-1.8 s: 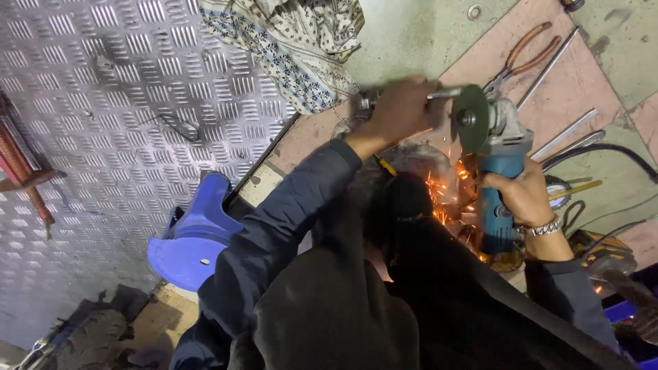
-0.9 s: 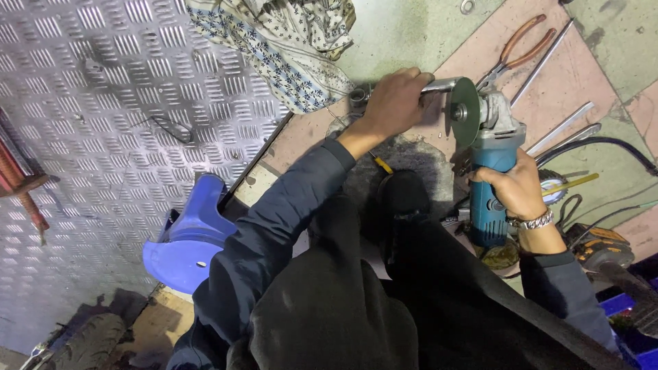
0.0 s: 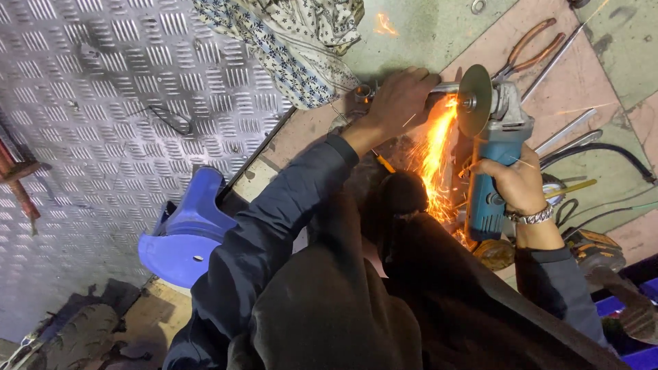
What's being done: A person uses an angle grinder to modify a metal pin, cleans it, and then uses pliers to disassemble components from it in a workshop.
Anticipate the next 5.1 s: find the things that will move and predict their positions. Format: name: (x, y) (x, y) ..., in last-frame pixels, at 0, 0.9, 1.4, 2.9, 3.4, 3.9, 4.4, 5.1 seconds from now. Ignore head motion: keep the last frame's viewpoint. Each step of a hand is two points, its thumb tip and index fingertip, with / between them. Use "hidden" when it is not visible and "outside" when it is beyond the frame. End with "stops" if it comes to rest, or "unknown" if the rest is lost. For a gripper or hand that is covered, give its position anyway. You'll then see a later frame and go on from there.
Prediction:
teal angle grinder with green disc: (497, 151) (496, 154) (499, 170) (496, 151) (494, 157) (496, 167) (497, 172) (491, 165)
right hand: (476, 165)/(479, 149) (475, 168)/(488, 162) (480, 185)/(490, 173) (475, 167)/(485, 157) (472, 173)/(483, 163) (478, 182)/(484, 169) (477, 184)/(485, 170) (472, 180)/(482, 166)

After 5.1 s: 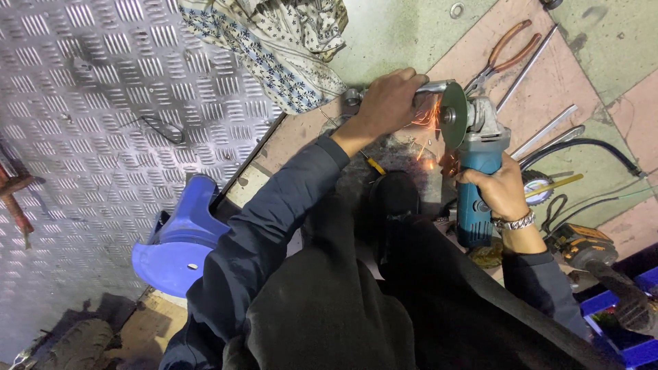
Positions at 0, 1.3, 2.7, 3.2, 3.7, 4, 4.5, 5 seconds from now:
teal angle grinder with green disc: (479, 162) (486, 145) (485, 171) (481, 161) (480, 158) (483, 149) stops
left hand: (415, 100)/(424, 85) (426, 94)/(421, 90) (425, 99)/(423, 84) (410, 97)/(423, 89) (431, 91)/(417, 88) (429, 94)/(419, 91) (425, 92)/(419, 86) (423, 91)/(418, 88)
right hand: (461, 178)/(470, 163) (468, 158)/(475, 152) (458, 179)/(474, 162) (465, 176)/(472, 155) (460, 172)/(468, 161) (463, 164)/(473, 159) (461, 164)/(466, 151) (466, 159)/(469, 155)

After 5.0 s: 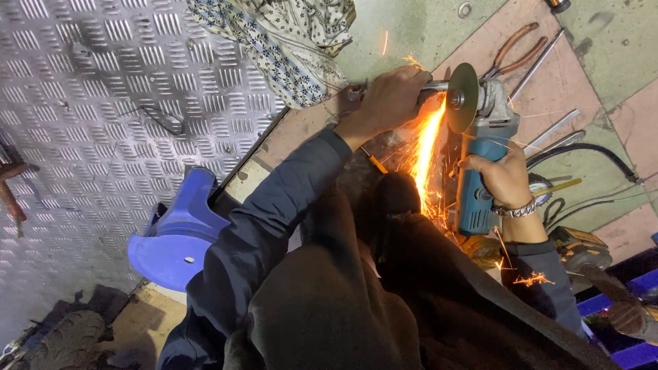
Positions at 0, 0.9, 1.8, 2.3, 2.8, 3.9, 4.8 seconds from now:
teal angle grinder with green disc: (486, 147) (486, 149) (493, 153) (481, 163) (481, 158) (482, 157) (503, 182)
metal pin with ring end: (405, 89) (404, 91) (403, 92) (403, 93) (401, 93) (400, 92) (422, 94)
left hand: (427, 90)/(423, 87) (431, 92)/(425, 88) (424, 103)/(428, 84) (422, 103)/(426, 87) (427, 102)/(429, 84) (427, 98)/(428, 86) (444, 108)/(452, 79)
right hand: (467, 159)/(471, 156) (466, 163)/(471, 160) (465, 164)/(480, 151) (459, 175)/(474, 160) (456, 171)/(471, 160) (463, 170)/(474, 160) (471, 198)/(480, 175)

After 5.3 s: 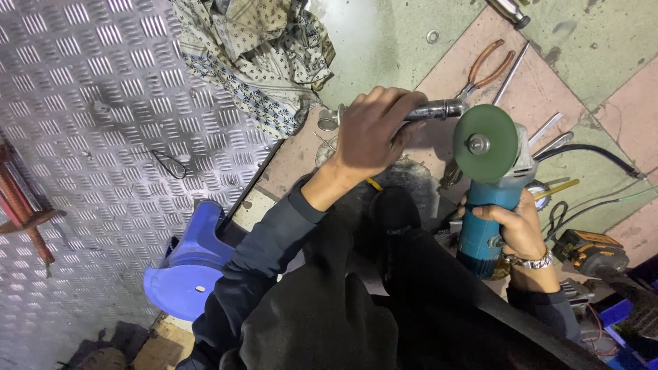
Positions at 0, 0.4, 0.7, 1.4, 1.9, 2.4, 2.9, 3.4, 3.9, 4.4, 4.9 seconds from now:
teal angle grinder with green disc: (493, 190) (483, 180) (476, 175) (472, 169) (474, 164) (476, 159) (479, 161) (478, 168) (474, 171) (499, 184) (483, 184)
left hand: (425, 120)/(423, 102) (408, 121)/(407, 106) (410, 121)/(413, 105) (412, 121)/(410, 107) (415, 126)/(414, 107) (416, 124)/(416, 108) (416, 128)/(417, 111) (417, 131)/(416, 116) (417, 127)/(414, 115) (410, 122)/(417, 114) (406, 119)/(413, 107)
right hand: (476, 209)/(479, 189) (460, 193)/(472, 174) (453, 186)/(467, 169) (451, 179)/(464, 167) (451, 178)/(465, 169) (463, 169)/(469, 164) (455, 175)/(468, 161) (460, 184)/(472, 175) (451, 184)/(463, 172) (479, 201)/(490, 187) (465, 197)/(472, 180)

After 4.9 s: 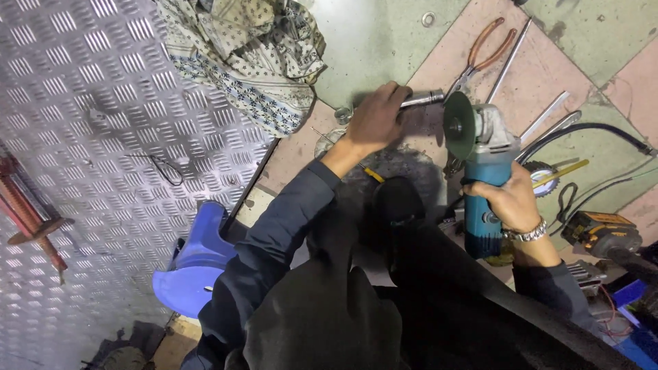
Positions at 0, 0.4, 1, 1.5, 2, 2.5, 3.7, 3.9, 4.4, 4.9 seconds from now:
teal angle grinder with green disc: (485, 172) (476, 167) (477, 156) (476, 151) (477, 147) (485, 174) (495, 176) stops
metal pin with ring end: (393, 105) (392, 108) (392, 107) (389, 106) (395, 114) (398, 107) (378, 128) (382, 136) (401, 141) (409, 149)
left hand: (403, 109)/(409, 96) (406, 113)/(410, 99) (412, 115)/(412, 99) (416, 112)/(414, 97) (413, 121)/(413, 107) (405, 117)/(413, 92) (381, 98)/(386, 112) (384, 109)/(389, 124) (407, 154)/(411, 127) (401, 160)/(405, 132)
right hand: (467, 186)/(474, 169) (457, 181)/(470, 162) (454, 169)/(469, 157) (454, 164)/(470, 151) (451, 159)/(464, 145) (466, 187)/(475, 166) (475, 188)/(482, 173) (476, 189)/(483, 177) (475, 189)/(482, 168) (474, 191)/(483, 179)

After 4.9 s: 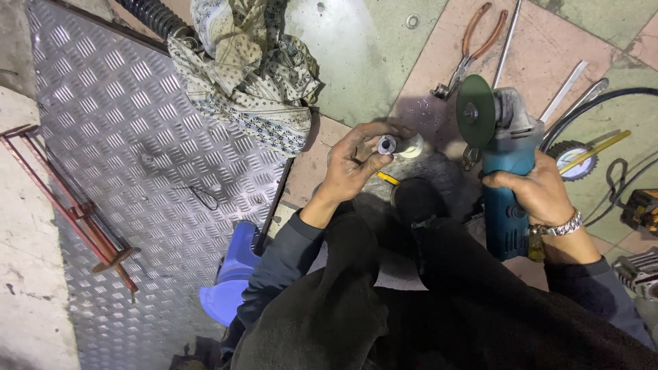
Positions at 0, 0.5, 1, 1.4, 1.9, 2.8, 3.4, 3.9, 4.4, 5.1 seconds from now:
teal angle grinder with green disc: (506, 164) (502, 167) (502, 167) (507, 167) (507, 166) (508, 165) (527, 138) (541, 111) (544, 82) (547, 80)
metal pin with ring end: (396, 146) (398, 153) (384, 139) (376, 134) (384, 141) (397, 135) (368, 110) stops
left hand: (390, 157)/(389, 130) (386, 158)/(392, 131) (394, 156)/(394, 144) (391, 152)/(386, 132) (388, 139)/(392, 124) (382, 134)/(391, 116) (407, 128)/(416, 137) (509, 212)/(518, 188) (532, 165)/(507, 122) (428, 96)/(442, 84)
right hand: (488, 179)/(497, 166) (485, 180)/(494, 163) (484, 181)/(493, 164) (489, 179)/(493, 162) (489, 179)/(496, 166) (491, 178)/(495, 169) (515, 151)/(513, 143) (533, 121)/(528, 118) (545, 91)/(520, 76) (511, 111)/(528, 125)

